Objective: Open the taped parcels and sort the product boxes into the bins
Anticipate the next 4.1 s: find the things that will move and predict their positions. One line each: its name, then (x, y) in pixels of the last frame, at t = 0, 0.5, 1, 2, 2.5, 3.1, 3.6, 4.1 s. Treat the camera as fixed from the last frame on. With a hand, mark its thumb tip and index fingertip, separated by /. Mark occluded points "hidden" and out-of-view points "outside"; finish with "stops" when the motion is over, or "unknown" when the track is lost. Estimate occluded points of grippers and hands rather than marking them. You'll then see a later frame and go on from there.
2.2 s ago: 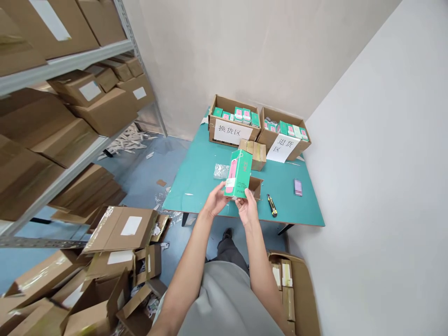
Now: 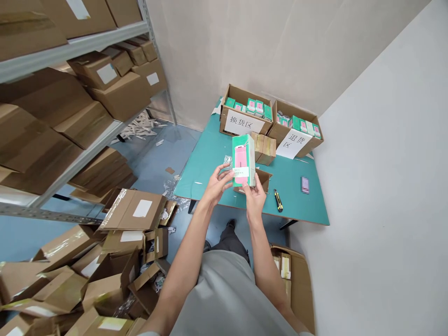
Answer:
green and pink product box: (244, 161) (237, 163) (237, 162) (234, 162) (241, 162) (230, 162) (240, 163) (241, 164)
left hand: (236, 173)/(231, 166) (237, 177)/(228, 169) (226, 172)/(225, 167) (238, 174)/(224, 169) (231, 170)/(229, 168) (229, 172)/(224, 168) (243, 177)/(232, 172) (237, 171)/(234, 169)
right hand: (243, 183)/(253, 172) (233, 185)/(245, 175) (243, 178)/(245, 176) (233, 186)/(242, 177) (245, 180)/(247, 180) (243, 182)/(246, 182) (233, 186)/(243, 177) (250, 180)/(248, 181)

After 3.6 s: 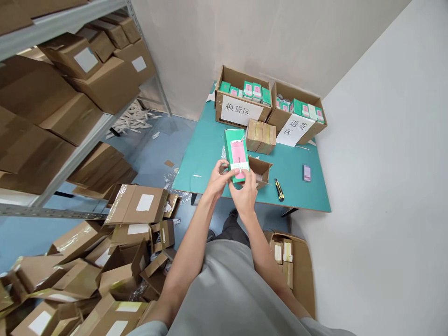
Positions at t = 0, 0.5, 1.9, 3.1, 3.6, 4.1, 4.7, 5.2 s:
green and pink product box: (237, 155) (238, 156) (250, 118) (239, 83) (239, 87) stops
clear bubble wrap: (228, 153) (228, 153) (228, 153) (228, 153) (228, 153) (240, 156) (267, 140) (259, 162)
left hand: (240, 170)/(228, 165) (234, 164)/(231, 161) (247, 124)/(237, 126) (237, 89)/(234, 90) (236, 96)/(234, 92) (235, 160)/(233, 151) (255, 142)/(254, 142) (256, 163)/(255, 163)
right hand: (230, 179)/(240, 170) (248, 172)/(246, 173) (250, 128)/(250, 132) (237, 89)/(238, 92) (240, 98)/(239, 95) (253, 143)/(251, 142) (272, 148)/(281, 138) (264, 163)/(261, 163)

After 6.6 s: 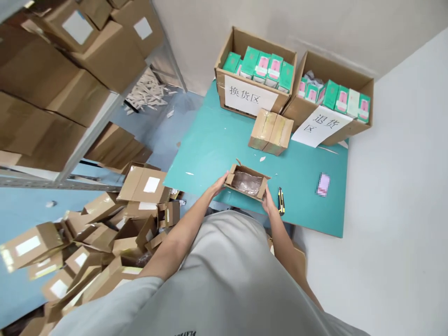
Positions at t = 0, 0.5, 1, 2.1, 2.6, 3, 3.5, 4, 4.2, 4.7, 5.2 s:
opened small cardboard box: (246, 183) (189, 201) (82, 290) outside outside outside hidden hidden hidden hidden hidden
left hand: (229, 170)/(233, 174) (162, 204)/(177, 201) (53, 325)/(91, 292) unknown

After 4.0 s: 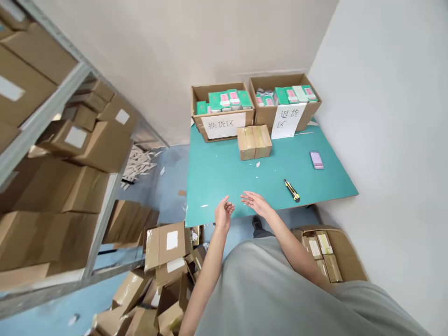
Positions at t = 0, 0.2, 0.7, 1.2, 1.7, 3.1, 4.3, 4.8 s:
taped cardboard parcel: (262, 141) (262, 141) (261, 139) (259, 138) (271, 164) (251, 186) (252, 187) (254, 189)
left hand: (227, 200)/(227, 196) (244, 184)/(242, 181) (253, 173)/(250, 173) (254, 171)/(251, 172) (249, 179)/(246, 179) (239, 193)/(239, 195) (241, 202)/(242, 200) (240, 192)/(241, 197)
right hand: (245, 194)/(244, 193) (260, 176)/(258, 176) (252, 146)/(262, 142) (255, 148)/(263, 143) (278, 169)/(281, 165) (266, 181)/(265, 184) (269, 188)/(270, 190) (268, 179)/(269, 184)

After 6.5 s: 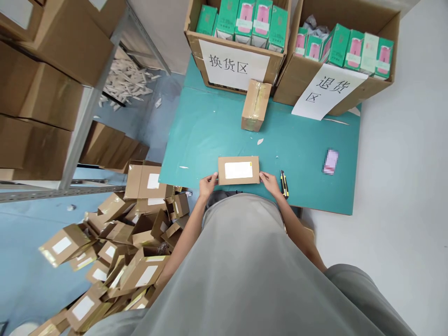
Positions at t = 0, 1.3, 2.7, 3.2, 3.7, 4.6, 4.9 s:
taped cardboard parcel: (239, 170) (238, 165) (237, 167) (244, 167) (265, 167) (236, 169) (233, 169)
left hand: (218, 172)/(220, 177) (219, 163)/(218, 165) (220, 170)/(218, 171) (230, 172)/(228, 170) (272, 195)/(273, 177) (220, 179)/(215, 170) (214, 178)/(210, 173)
right hand: (258, 173)/(255, 173) (256, 162)/(256, 168) (254, 164)/(257, 176) (263, 165)/(262, 174) unknown

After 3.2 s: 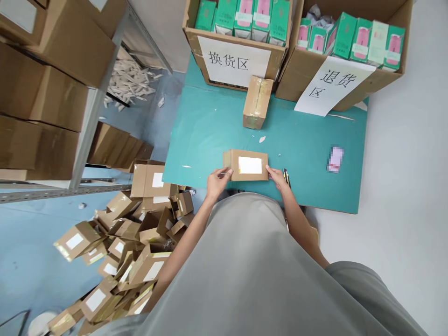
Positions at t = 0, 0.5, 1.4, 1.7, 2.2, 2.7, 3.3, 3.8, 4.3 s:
taped cardboard parcel: (246, 165) (267, 166) (238, 167) (234, 167) (220, 166) (215, 166) (236, 165) (238, 166) (236, 162)
left hand: (232, 171)/(230, 169) (274, 194)/(275, 176) (222, 177)/(217, 169) (216, 176)/(212, 172) (203, 175)/(203, 175) (203, 175)/(201, 176) (219, 178)/(216, 172) (220, 163)/(217, 161) (221, 169)/(218, 172)

